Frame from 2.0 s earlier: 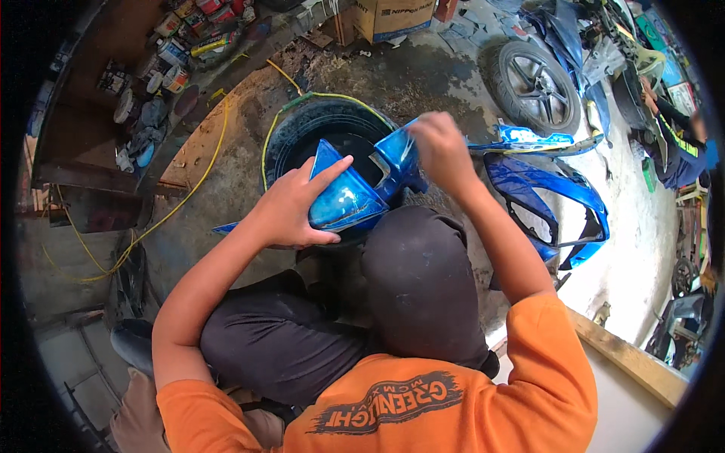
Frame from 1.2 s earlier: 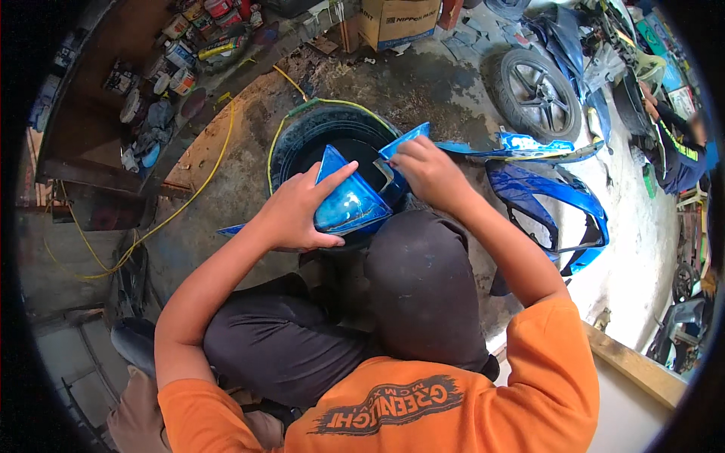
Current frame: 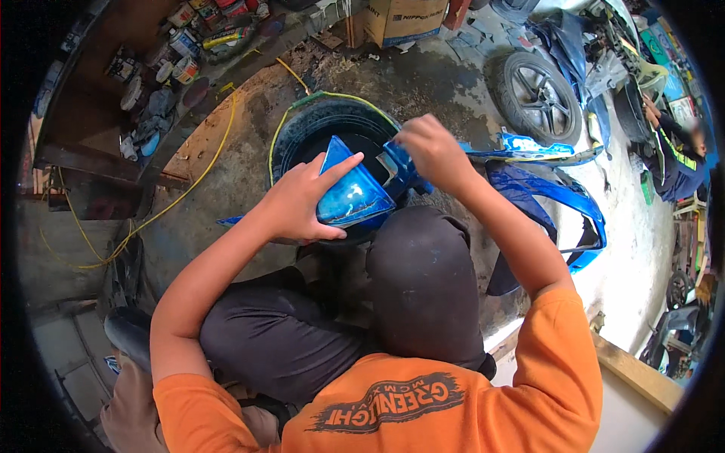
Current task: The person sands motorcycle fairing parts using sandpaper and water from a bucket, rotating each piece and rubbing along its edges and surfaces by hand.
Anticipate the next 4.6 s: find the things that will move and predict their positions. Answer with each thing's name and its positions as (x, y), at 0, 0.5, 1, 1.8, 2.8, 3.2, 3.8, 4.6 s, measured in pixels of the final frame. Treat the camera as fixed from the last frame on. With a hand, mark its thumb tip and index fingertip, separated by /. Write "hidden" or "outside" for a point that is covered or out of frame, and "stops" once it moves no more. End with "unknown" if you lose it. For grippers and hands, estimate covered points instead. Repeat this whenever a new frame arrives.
right hand: (405, 152)/(396, 144) (403, 146)/(396, 138) (411, 148)/(404, 140) (408, 163)/(402, 154) (414, 171)/(406, 162) (409, 167)/(399, 158) (410, 173)/(402, 165) (404, 144)/(397, 136)

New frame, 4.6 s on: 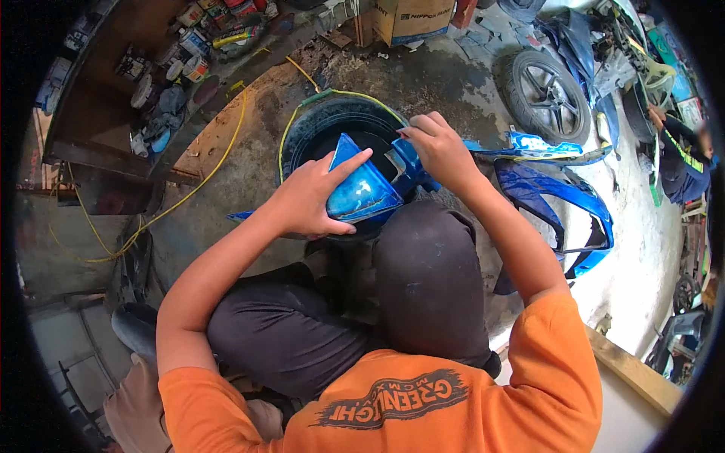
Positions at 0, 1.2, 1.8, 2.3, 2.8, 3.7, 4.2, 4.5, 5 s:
small dark piece of sandpaper: (404, 136) (432, 129) hidden hidden hidden (437, 129) (435, 132) (437, 124) (436, 124)
right hand: (411, 142)/(404, 133) (438, 137)/(429, 129) (432, 140)/(422, 131) (431, 142)/(424, 132) (428, 141)/(423, 131) (434, 140)/(431, 131) (435, 135)/(433, 125) stops

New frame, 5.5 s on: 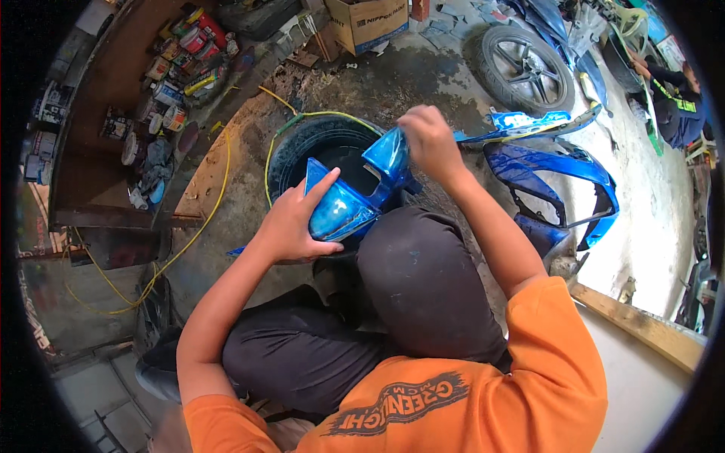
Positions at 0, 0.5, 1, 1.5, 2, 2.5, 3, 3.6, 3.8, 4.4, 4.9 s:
small dark piece of sandpaper: hidden hidden hidden (398, 141) (407, 119) (406, 128) (402, 141) (406, 148) (405, 123) (400, 166) (403, 165)
right hand: (402, 130)/(398, 124) (402, 133)/(398, 128) (404, 132)/(399, 126) (402, 139)/(402, 132) (408, 121)/(408, 115) (406, 128)/(405, 122) (405, 140)/(404, 133) (407, 144)/(407, 138) (404, 127)/(404, 119) (403, 161)/(403, 153) (408, 167)/(401, 156)

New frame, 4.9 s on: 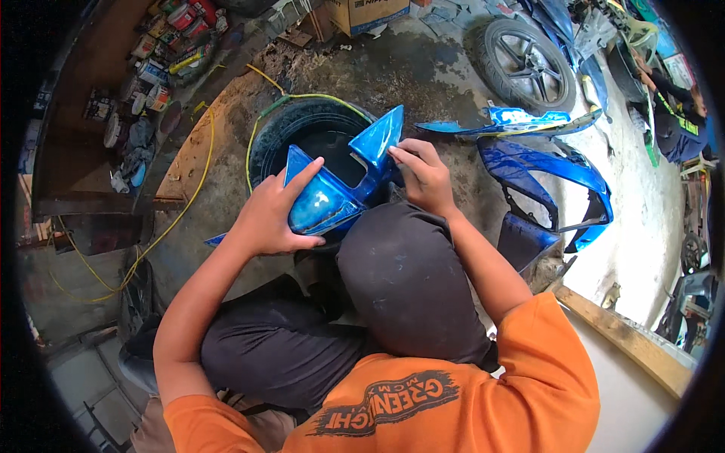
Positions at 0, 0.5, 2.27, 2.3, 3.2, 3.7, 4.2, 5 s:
small dark piece of sandpaper: (393, 155) (395, 147) (382, 120) (382, 121) (397, 113) hidden hidden hidden
right hand: (398, 156)/(392, 145) (401, 148)/(395, 124) (391, 114)/(385, 96) (391, 117)/(385, 99) (405, 114)/(389, 91) (399, 120)/(376, 97) (380, 136)/(349, 112) (371, 138)/(343, 118)

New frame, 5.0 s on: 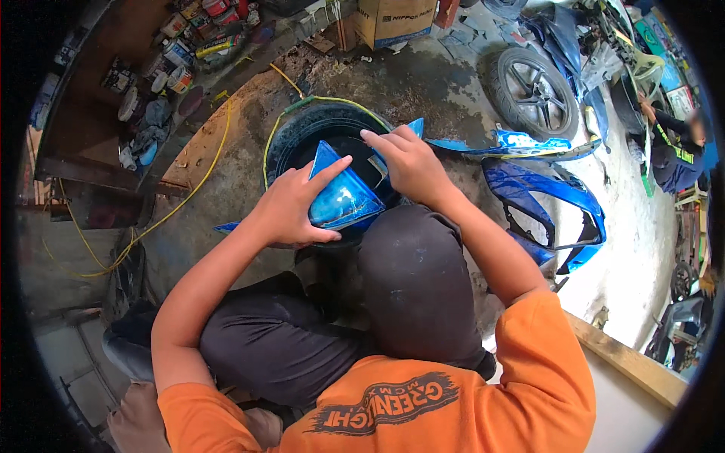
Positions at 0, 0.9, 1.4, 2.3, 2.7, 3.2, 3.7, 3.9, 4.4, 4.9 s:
right hand: (393, 146)/(371, 124) (414, 132)/(397, 107) (408, 138)/(390, 115) (414, 134)/(397, 111) (417, 134)/(401, 111) (410, 133)/(391, 107) (414, 131)/(401, 111) (415, 133)/(402, 112) (410, 133)/(398, 122) (394, 142)/(378, 131)

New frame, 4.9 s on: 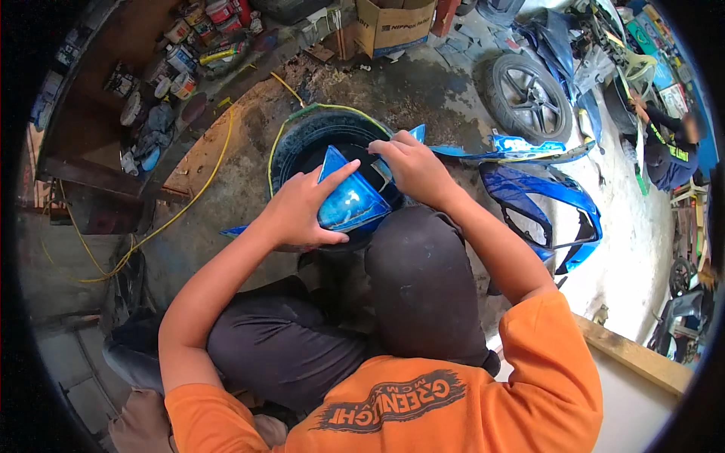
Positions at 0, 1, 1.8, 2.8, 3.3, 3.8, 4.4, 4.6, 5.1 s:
small dark piece of sandpaper: hidden hidden hidden (389, 163) (418, 132) (424, 122) (418, 153) (428, 131) (428, 127)
right hand: (397, 147)/(383, 136) (411, 143)/(397, 130) (403, 150)/(389, 136) (406, 161)/(396, 152) (417, 140)/(416, 131) (421, 129)/(423, 120) (415, 155)/(417, 146) (424, 134)/(428, 125) (425, 132)/(430, 125)

